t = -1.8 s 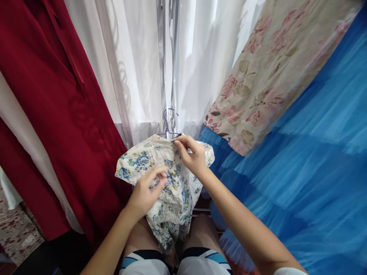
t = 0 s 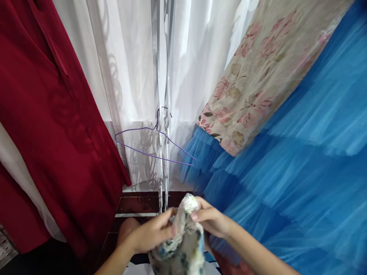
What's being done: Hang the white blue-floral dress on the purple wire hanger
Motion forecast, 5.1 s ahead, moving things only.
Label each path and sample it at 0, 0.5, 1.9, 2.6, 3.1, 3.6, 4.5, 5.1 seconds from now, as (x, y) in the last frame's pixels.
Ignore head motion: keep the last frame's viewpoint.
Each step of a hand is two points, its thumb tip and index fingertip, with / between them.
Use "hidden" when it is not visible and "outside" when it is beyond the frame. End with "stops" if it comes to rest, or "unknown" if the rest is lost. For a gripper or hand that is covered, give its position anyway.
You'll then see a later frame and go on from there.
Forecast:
white blue-floral dress: (182, 244) (191, 197) (163, 185) (136, 196) (100, 212) (159, 183) (162, 186) (165, 189)
purple wire hanger: (156, 142) (156, 142) (158, 134) (152, 141) (145, 151) (167, 124) (170, 140) (170, 140)
left hand: (181, 234)/(187, 221) (160, 213)/(163, 220) (126, 145)/(131, 138) unknown
right hand: (192, 221)/(184, 217) (208, 148)/(211, 150) (194, 150)/(185, 153) (163, 193)/(146, 173) (174, 198)/(178, 155) (197, 162)/(194, 132) (178, 226)/(181, 238) (176, 222)/(176, 238)

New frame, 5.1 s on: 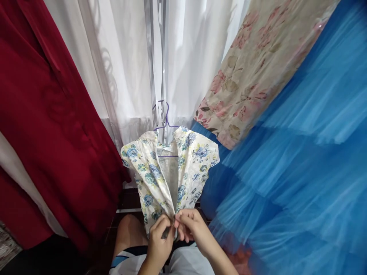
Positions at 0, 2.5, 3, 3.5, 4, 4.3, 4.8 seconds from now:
white blue-floral dress: (163, 182) (177, 237) (180, 224) (164, 193) (157, 177) (156, 182) (154, 186)
left hand: (173, 224)/(174, 234) (175, 201)/(178, 198) (160, 221)/(162, 225) (128, 176)/(127, 176) (126, 155)/(126, 152) (120, 153)/(121, 153) (140, 132)/(145, 130)

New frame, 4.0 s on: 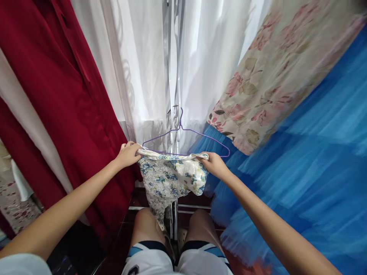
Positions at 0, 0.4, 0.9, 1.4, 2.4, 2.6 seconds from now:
white blue-floral dress: (169, 180) (168, 184) (167, 188) (170, 190) (177, 182) (177, 183)
purple wire hanger: (182, 140) (182, 140) (182, 143) (186, 142) (178, 133) (179, 133)
left hand: (141, 157)/(141, 153) (136, 154)/(137, 155) (155, 136)/(159, 134) (166, 141)/(160, 145) (140, 140)/(142, 141) (135, 147)/(136, 148)
right hand: (198, 158)/(198, 163) (195, 162)/(200, 168) (195, 168)/(195, 172) (206, 171)/(200, 158) unknown

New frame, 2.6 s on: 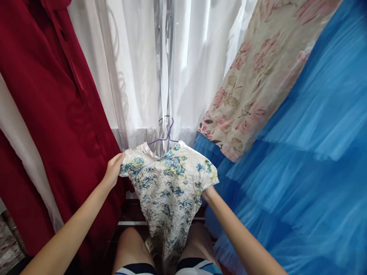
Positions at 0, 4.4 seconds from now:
white blue-floral dress: (168, 191) (157, 198)
purple wire hanger: (168, 141) (150, 144)
left hand: (126, 155)/(127, 155) (131, 205)/(133, 203)
right hand: (198, 165)/(192, 163) (178, 219)/(179, 241)

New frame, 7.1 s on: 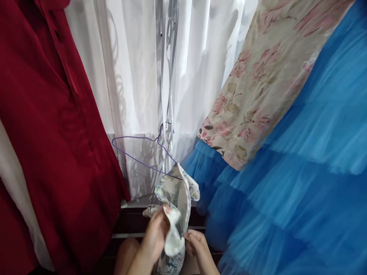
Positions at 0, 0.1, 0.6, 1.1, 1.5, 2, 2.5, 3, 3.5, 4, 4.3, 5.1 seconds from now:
white blue-floral dress: (175, 214) (182, 232) (188, 251) (194, 274) (176, 206) (159, 199) (161, 200) (159, 219) (107, 253) (165, 207) (173, 208) (172, 204)
purple wire hanger: (154, 151) (154, 151) (154, 151) (154, 151) (154, 151) (154, 151) (163, 153) (126, 153) (158, 184) (171, 146) (176, 154) (176, 154)

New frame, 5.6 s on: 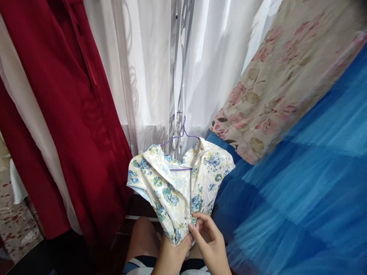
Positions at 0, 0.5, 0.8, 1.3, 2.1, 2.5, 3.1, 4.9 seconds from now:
white blue-floral dress: (178, 191) (176, 195) (176, 192) (178, 187) (175, 182) (175, 181) (180, 189) (178, 234)
right hand: (191, 227)/(191, 217) (192, 226)/(191, 224) (194, 227)/(196, 232) (188, 231)/(186, 230) (195, 145)/(202, 145) (197, 145)/(205, 144) (196, 149)/(202, 150) unknown

